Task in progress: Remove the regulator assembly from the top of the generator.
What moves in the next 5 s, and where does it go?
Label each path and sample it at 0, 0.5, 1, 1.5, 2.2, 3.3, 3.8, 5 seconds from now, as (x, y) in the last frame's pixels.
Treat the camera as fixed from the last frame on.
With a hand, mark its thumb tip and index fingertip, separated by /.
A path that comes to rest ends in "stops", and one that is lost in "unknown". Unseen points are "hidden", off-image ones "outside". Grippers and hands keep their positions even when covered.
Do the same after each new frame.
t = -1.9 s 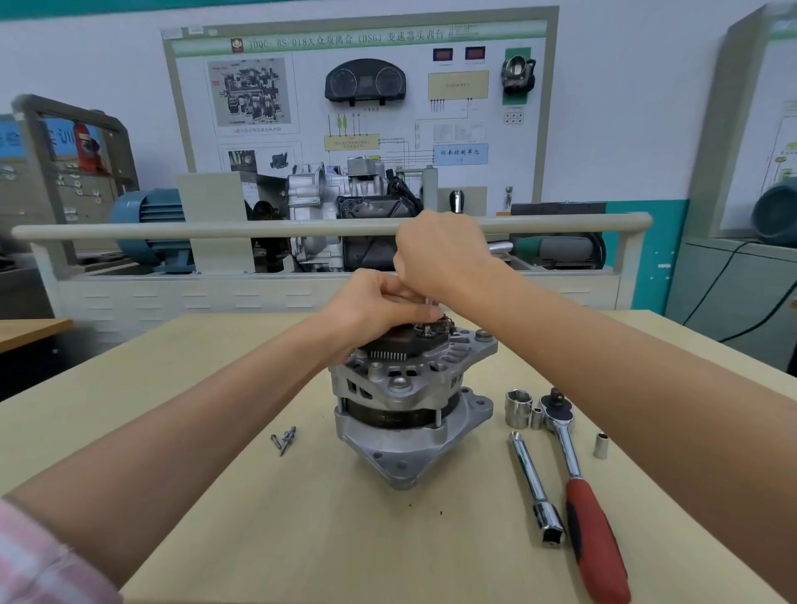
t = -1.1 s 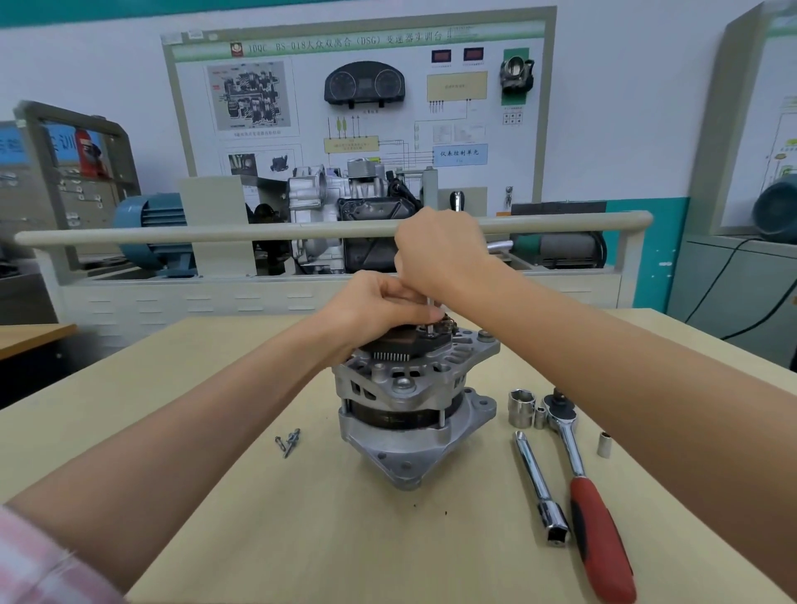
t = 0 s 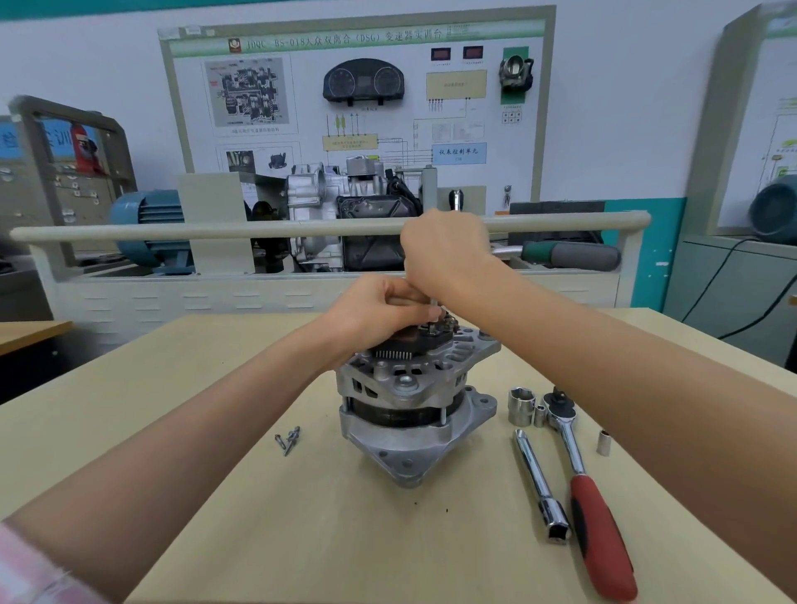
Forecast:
green-handled ratchet wrench: (522, 252) (513, 246) (516, 250) (522, 257) (532, 243) (535, 279) (509, 259) (545, 295)
short thin extension bar: hidden hidden hidden (434, 306) (433, 308) (444, 304) hidden (452, 290)
left hand: (436, 316)/(443, 304) (447, 316)/(435, 306) (441, 323)/(439, 312) (434, 354)/(431, 304) (437, 347)/(437, 321) (438, 355)/(439, 321) (438, 317)/(451, 314) (447, 310)/(450, 308)
right hand: (421, 245)/(419, 250) (410, 241)/(422, 254) (414, 240)/(421, 253) (422, 241)/(427, 249) (403, 271)/(412, 263) (426, 308)/(456, 313) (421, 301)/(436, 305) (481, 263)/(476, 290)

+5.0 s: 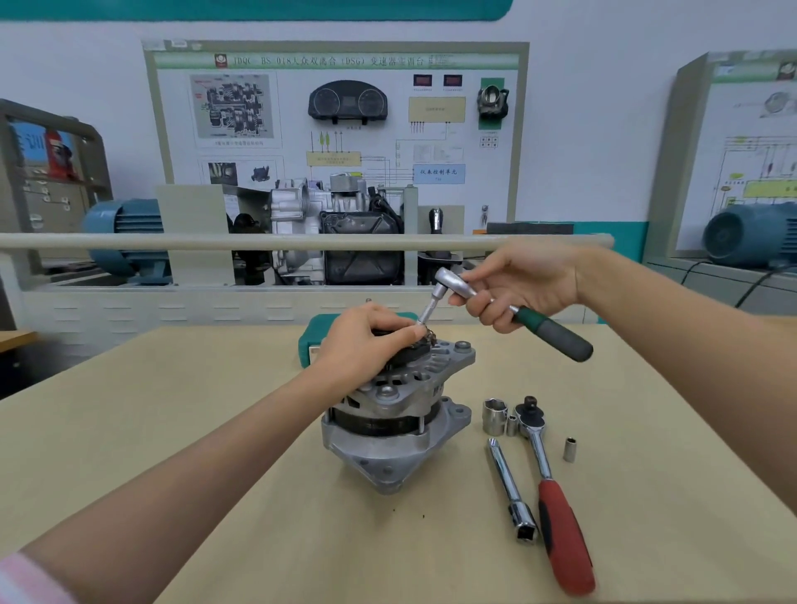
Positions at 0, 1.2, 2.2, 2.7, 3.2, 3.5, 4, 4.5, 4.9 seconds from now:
green-handled ratchet wrench: (513, 313) (534, 456) (525, 477) (517, 484) stops
short thin extension bar: (431, 306) (430, 302) (418, 297) (414, 297) (418, 288) (424, 293) (409, 293) (408, 302) (412, 299)
left hand: (426, 325)/(429, 323) (425, 325)/(423, 319) (418, 322)/(415, 316) (415, 322)/(414, 316) (421, 328)/(417, 330) (424, 327)/(425, 322) (428, 321)/(414, 335) (412, 364)/(414, 317) (410, 357)/(409, 322)
right hand: (458, 281)/(453, 306) (513, 431)/(517, 426) (514, 449)/(516, 455) (503, 464)/(504, 464) (388, 292)/(415, 304) (394, 298)/(399, 317) (393, 297)/(409, 297) (408, 302)/(393, 305) (403, 303)/(396, 304)

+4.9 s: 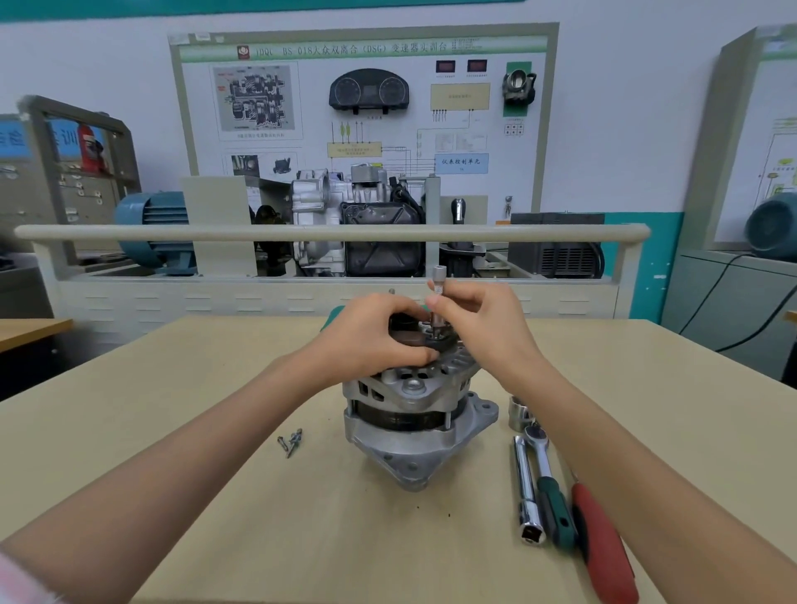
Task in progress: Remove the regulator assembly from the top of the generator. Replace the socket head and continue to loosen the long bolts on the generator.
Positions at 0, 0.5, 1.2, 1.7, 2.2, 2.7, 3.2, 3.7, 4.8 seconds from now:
short thin extension bar: (438, 289) (448, 273) (443, 303) (440, 301) (443, 299) (443, 300) (443, 300) (442, 300) hidden
black voltage regulator: (411, 333) (410, 327) (349, 296) (246, 397) (231, 425) (229, 429) (232, 430) (235, 437) (233, 425)
silver rectifier plate with stud: (440, 333) (440, 333) (440, 333) (425, 330) (421, 328) (423, 328) (421, 332) (421, 332) (386, 277)
left hand: (436, 350)/(435, 314) (433, 343)/(431, 305) (369, 312)/(376, 296) (251, 417)/(265, 401) (266, 424)/(273, 420) (241, 422)/(255, 420) (254, 414)/(260, 414) (253, 411)/(262, 414) (249, 443)/(251, 397)
right hand: (429, 293)/(421, 294) (443, 273)/(436, 269) (401, 318)/(441, 331) (409, 325)/(442, 322) (414, 325)/(447, 328) (413, 323)/(440, 329) (413, 325)/(438, 326) (412, 324)/(438, 328) (391, 264)/(412, 273)

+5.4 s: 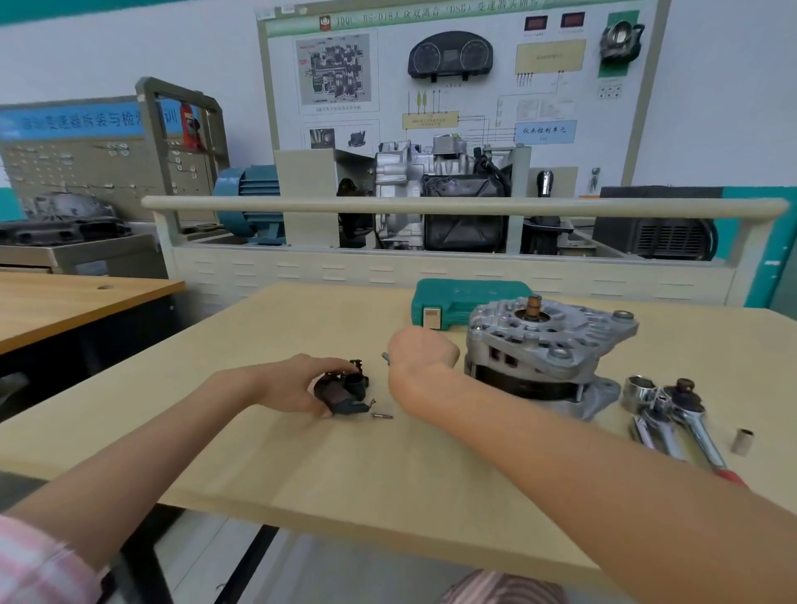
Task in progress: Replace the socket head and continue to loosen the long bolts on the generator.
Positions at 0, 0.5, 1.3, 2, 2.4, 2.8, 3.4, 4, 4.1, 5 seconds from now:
green-handled ratchet wrench: (669, 442) (669, 442) (669, 442) (669, 442) (669, 442) (669, 442) (669, 442) (669, 442) (669, 442) (686, 467)
black voltage regulator: (341, 390) (346, 404) (373, 390) (380, 412) (377, 387) (379, 390) (380, 387) (376, 390) (379, 389) (400, 391)
silver rectifier plate with stud: (387, 359) (394, 370) (404, 387) (413, 401) (408, 391) (409, 381) (418, 386) (411, 382) (413, 383) (449, 397)
left hand: (328, 410)/(356, 367) (347, 438)/(364, 386) (375, 416)/(391, 372) (397, 445)/(386, 392) (383, 416)/(392, 370) (393, 427)/(399, 366) (383, 404)/(386, 366) (383, 417)/(386, 370) (394, 417)/(391, 368) (623, 425)/(636, 420)
right hand: (412, 363)/(401, 356) (412, 406)/(410, 393) (405, 402)/(407, 405) (417, 411)/(425, 416) (406, 405)/(407, 396) (405, 403)/(411, 392) (416, 404)/(417, 404) (409, 390)/(414, 391) (413, 392)/(422, 385) (663, 424)/(689, 452)

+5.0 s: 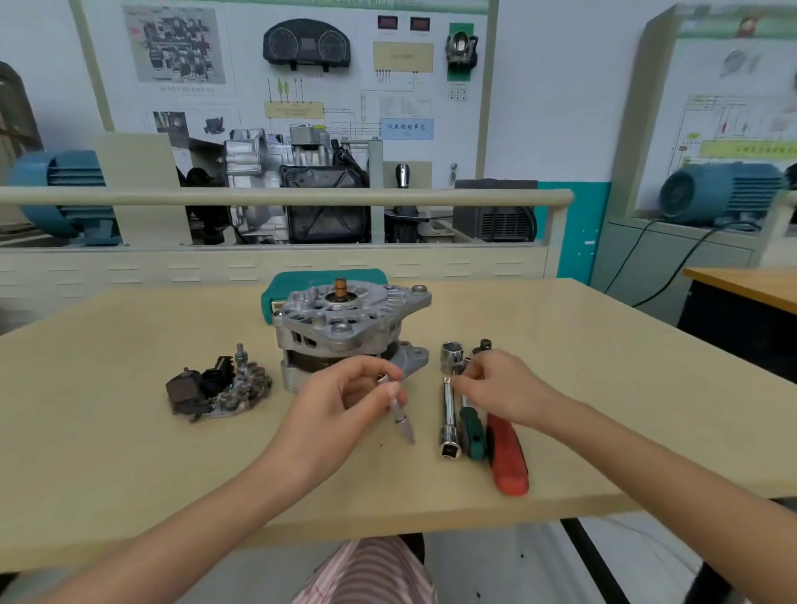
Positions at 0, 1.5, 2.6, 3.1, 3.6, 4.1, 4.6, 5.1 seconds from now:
green-handled ratchet wrench: (468, 412) (486, 387) (419, 345) (425, 339) (472, 435) (494, 417) (545, 412) (543, 395)
short thin extension bar: (394, 402) (421, 409) (396, 346) (402, 338) (410, 360) (435, 333) (487, 346) (488, 331)
small screwdriver bit socket: (407, 431) hidden hidden hidden hidden hidden (459, 383) (465, 385)
left hand: (396, 385)/(405, 379) (435, 408)/(436, 392) (395, 339)/(384, 362) (403, 334)/(398, 365) (412, 350)/(416, 382) (415, 328)/(420, 355) (467, 387)/(462, 365) (470, 386)/(473, 376)
right hand: (453, 379)/(470, 399) (450, 336)/(468, 352) (417, 362)/(406, 339) (418, 352)/(413, 339) (405, 334)/(416, 361) (449, 322)/(454, 341) (501, 334)/(506, 352) (501, 321)/(506, 336)

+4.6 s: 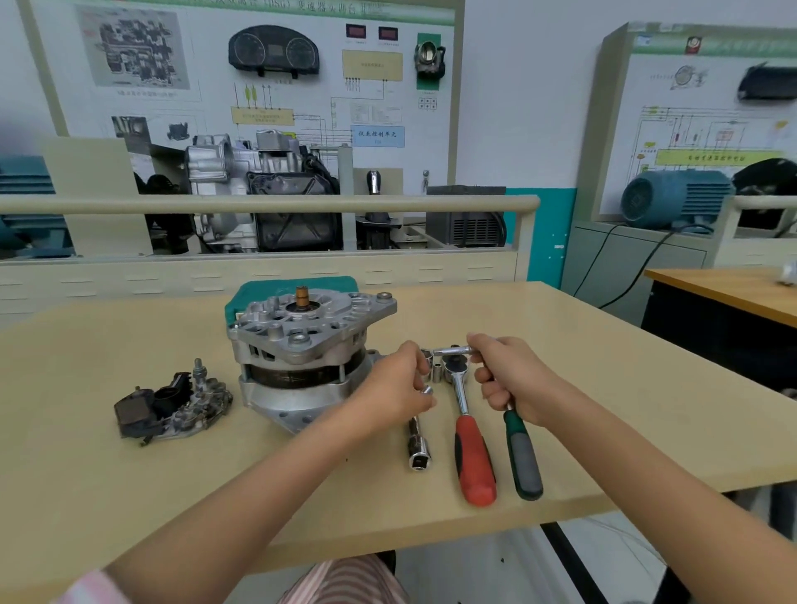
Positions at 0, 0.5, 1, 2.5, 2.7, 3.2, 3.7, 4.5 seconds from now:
green-handled ratchet wrench: (512, 416) (510, 397) (516, 390) (398, 375) (381, 372) (396, 322) (355, 234) (346, 240)
short thin extension bar: (453, 351) (455, 337) (466, 329) (321, 301) (300, 295) (277, 277) (336, 274) (290, 301)
small hex socket: hidden hidden hidden (286, 313) (273, 303) (255, 296) (325, 295) (291, 327)
left hand: (435, 394)/(429, 372) (440, 392)/(443, 382) (432, 357)/(433, 340) (289, 330)/(296, 306) (273, 317)/(282, 304) (261, 293)/(258, 310) (309, 275)/(297, 233) (302, 315)/(307, 328)
right hand: (467, 339)/(472, 357) (467, 326)/(473, 341) (479, 320)/(483, 332) (334, 273)/(348, 296) (313, 269)/(327, 289) (282, 234)/(300, 256) (327, 236)/(354, 253) (262, 266)/(286, 280)

